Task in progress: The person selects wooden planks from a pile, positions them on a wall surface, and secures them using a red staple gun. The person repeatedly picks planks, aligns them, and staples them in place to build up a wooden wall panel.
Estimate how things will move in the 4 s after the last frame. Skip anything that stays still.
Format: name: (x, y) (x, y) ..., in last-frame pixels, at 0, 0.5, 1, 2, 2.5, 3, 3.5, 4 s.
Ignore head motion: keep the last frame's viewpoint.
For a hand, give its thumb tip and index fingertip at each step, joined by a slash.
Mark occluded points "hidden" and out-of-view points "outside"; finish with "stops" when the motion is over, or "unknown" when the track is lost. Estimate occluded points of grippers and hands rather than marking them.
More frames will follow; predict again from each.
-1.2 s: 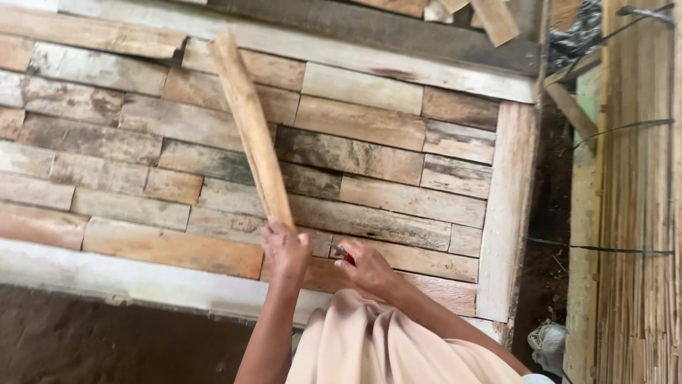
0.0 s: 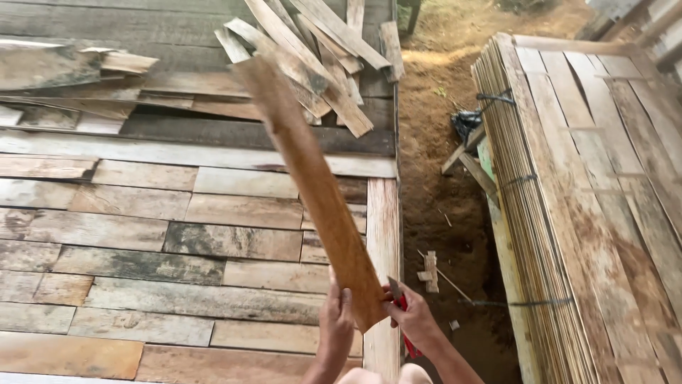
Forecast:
long brown wooden plank: (314, 194) (334, 33) (311, 35) (311, 35) (311, 35) hidden hidden hidden
red utility knife: (404, 317) (379, 130) (371, 152) (350, 137) (350, 137) hidden hidden hidden
left hand: (346, 291)/(336, 263) (364, 127)/(331, 108) (355, 165)/(353, 163) (314, 271)/(343, 248) (210, 359)/(242, 338) outside outside outside
right hand: (381, 305)/(378, 293) (373, 100)/(378, 96) (345, 153)/(344, 142) (371, 252)/(355, 247) outside/(187, 378) outside outside outside

